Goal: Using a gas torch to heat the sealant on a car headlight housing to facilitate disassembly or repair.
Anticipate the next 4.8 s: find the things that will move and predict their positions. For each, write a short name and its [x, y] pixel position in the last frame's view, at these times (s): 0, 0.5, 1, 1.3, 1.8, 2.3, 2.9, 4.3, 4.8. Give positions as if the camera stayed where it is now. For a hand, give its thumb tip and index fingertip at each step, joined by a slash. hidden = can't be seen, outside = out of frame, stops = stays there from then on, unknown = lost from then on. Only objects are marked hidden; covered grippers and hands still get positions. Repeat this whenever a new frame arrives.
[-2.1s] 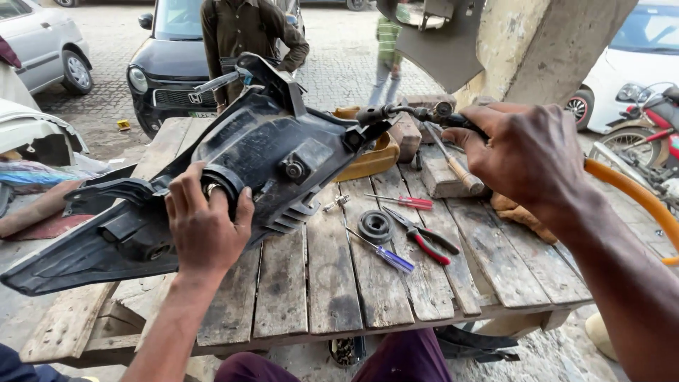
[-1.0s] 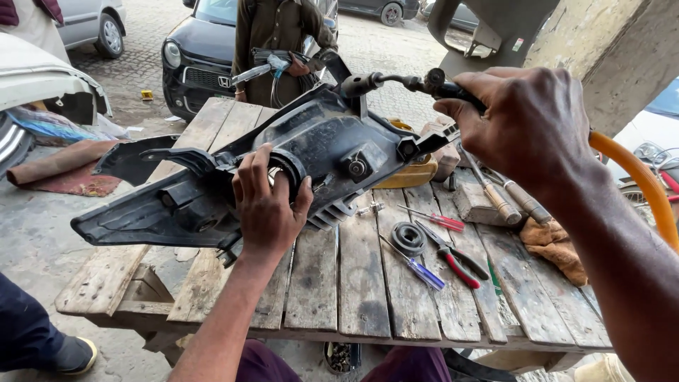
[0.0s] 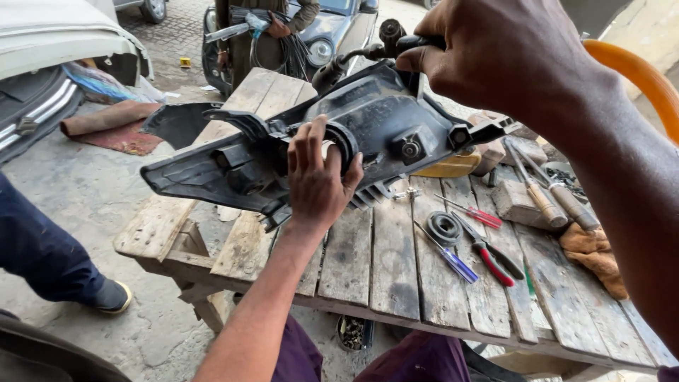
black car headlight housing: [331, 143] [323, 140] [293, 142] [276, 147] [256, 153] [271, 138] [304, 137] [313, 142] [329, 148]
gas torch with orange hose: [395, 45] [338, 63] [291, 85] [259, 96] [224, 122] [238, 169] [278, 189] [315, 103] [381, 73]
left hand: [360, 154]/[337, 153] [359, 154]/[335, 155] [353, 155]/[329, 155] [349, 155]/[324, 152] [359, 163]/[328, 129] [348, 157]/[330, 139] [331, 149]/[326, 145] [349, 155]/[328, 152] [356, 158]/[335, 155]
right hand: [400, 63]/[440, 64] [347, 85]/[374, 85] [304, 106]/[319, 98] [275, 115]/[299, 116] [247, 138]/[245, 121] [272, 178]/[257, 155] [313, 183]/[319, 193] [328, 121]/[334, 93] [391, 95]/[396, 78]

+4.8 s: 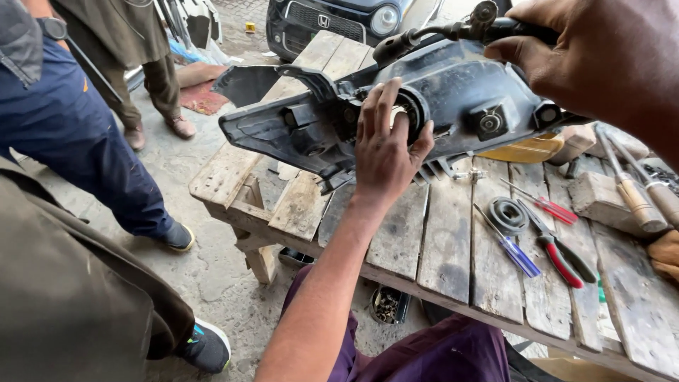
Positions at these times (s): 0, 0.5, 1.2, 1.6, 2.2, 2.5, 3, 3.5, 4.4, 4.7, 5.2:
black car headlight housing: [403, 111] [411, 110] [415, 109] [421, 108] [443, 104] [448, 106] [456, 110] [457, 105] [463, 108] [457, 106] [448, 114]
gas torch with orange hose: [484, 24] [586, 11] outside outside outside outside outside outside [608, 255] [581, 259] [539, 260]
left hand: [432, 124]/[408, 120] [435, 123]/[411, 121] [440, 123]/[412, 124] [446, 122]/[414, 124] [456, 120]/[420, 123] [460, 121]/[421, 124] [464, 123]/[425, 124] [460, 127]/[420, 126] [458, 122]/[423, 128] [457, 123]/[419, 125] [457, 129]/[413, 126]
right hand: [492, 51]/[499, 31] [578, 33]/[585, 23] outside outside outside outside outside [676, 247]/outside [606, 266]/[623, 255] [584, 273]/[598, 260] [540, 269]/[554, 256]

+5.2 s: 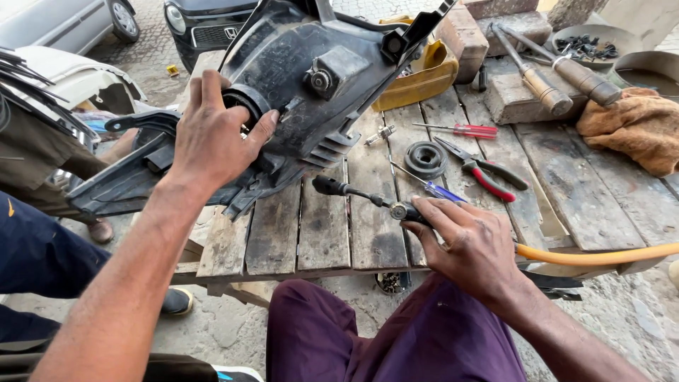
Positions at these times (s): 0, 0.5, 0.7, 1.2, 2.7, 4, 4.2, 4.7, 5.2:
black car headlight housing: [265, 104] [260, 108] [258, 112] [255, 112] [252, 115] [232, 123] [230, 120] [225, 116] [220, 114]
gas torch with orange hose: [401, 211] [346, 225] [322, 233] [254, 251] [402, 173] [546, 64] [599, 17] outside outside
left hand: [277, 116]/[244, 130] [273, 119]/[234, 143] [270, 120]/[232, 147] [268, 124]/[232, 142] [267, 126]/[232, 142] [258, 122]/[233, 136] [255, 121]/[235, 135] [250, 123]/[234, 136] [246, 124]/[236, 133]
right hand: [406, 219]/[412, 202] [351, 234]/[356, 210] [326, 241]/[331, 218] [264, 257]/[265, 230] [412, 180]/[413, 163] [556, 81]/[558, 62] [575, 78]/[574, 57] outside outside

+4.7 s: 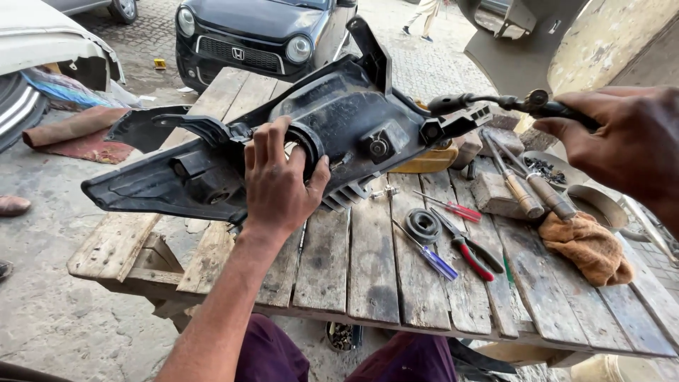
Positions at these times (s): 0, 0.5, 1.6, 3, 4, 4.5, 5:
black car headlight housing: [302, 143] [299, 140] [288, 140] [253, 155] [255, 138] [258, 135] [252, 125]
gas torch with orange hose: [539, 104] [511, 51] [309, 53] [174, 114] [201, 191] [229, 196] [161, 171]
left hand: [327, 157]/[299, 162] [324, 156]/[302, 160] [313, 157]/[298, 155] [299, 159]/[286, 158] [294, 154]/[281, 141] [282, 152]/[280, 154] [306, 157]/[275, 125]
right hand: [538, 122]/[544, 98] [511, 66]/[514, 47] [326, 63]/[321, 51] [180, 140]/[187, 100] [219, 201]/[214, 171] [262, 195]/[246, 177] [183, 187]/[168, 154]

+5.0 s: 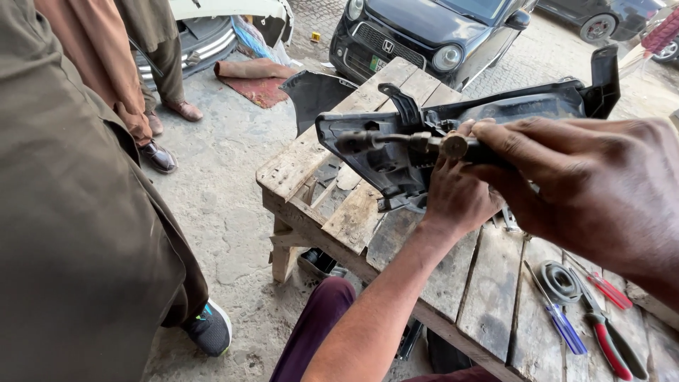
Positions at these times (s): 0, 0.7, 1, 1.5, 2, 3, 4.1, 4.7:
black car headlight housing: [477, 127] [482, 146] [482, 151] [490, 157] [496, 156] [500, 162] [516, 173] [531, 176]
gas torch with orange hose: [454, 146] [511, 111] [525, 111] [579, 98] [663, 99] hidden outside outside
left hand: [518, 177]/[502, 135] [515, 174]/[493, 167] [519, 176]/[495, 166] [519, 180]/[494, 168] [520, 182]/[496, 171] [520, 180]/[496, 173] [538, 187]/[498, 178] [543, 191]/[503, 183]
right hand: [467, 167]/[469, 135] [518, 130]/[533, 99] [533, 131]/[549, 103] [581, 118]/[603, 85] [659, 124]/outside unknown

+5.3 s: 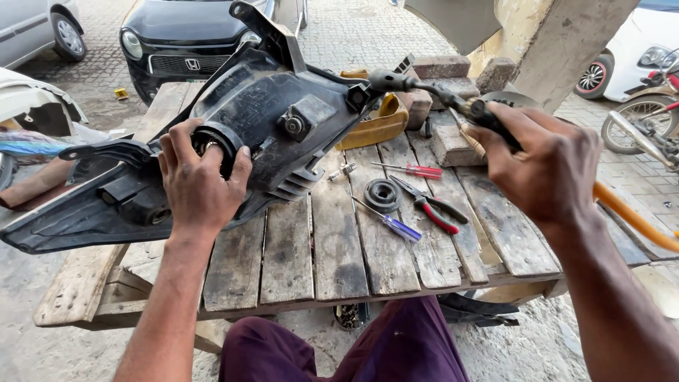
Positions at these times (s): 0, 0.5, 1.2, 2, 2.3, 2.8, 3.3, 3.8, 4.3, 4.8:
black car headlight housing: [233, 143] [237, 138] [228, 139] [248, 144] [252, 143] [243, 147] [240, 150] [232, 155] [233, 156] [239, 154]
gas torch with orange hose: [476, 110] [489, 148] [454, 176] [404, 225] [389, 239] [348, 258] [306, 265] [238, 283] [204, 292] [270, 278]
left hand: [245, 149]/[221, 161] [247, 149]/[222, 161] [245, 150]/[220, 163] [259, 141]/[222, 98] [269, 146]/[240, 88] [254, 152]/[240, 82] [254, 157]/[242, 82] [249, 158]/[240, 84] [250, 160]/[240, 83] [252, 159]/[244, 88]
right hand: [470, 129]/[486, 106] [484, 163]/[499, 146] [448, 190]/[463, 172] [403, 234]/[412, 217] [389, 247]/[399, 231] [353, 266]/[357, 251] [312, 273]/[314, 255] [245, 289]/[249, 266] [215, 298]/[219, 273] [278, 286]/[283, 264]

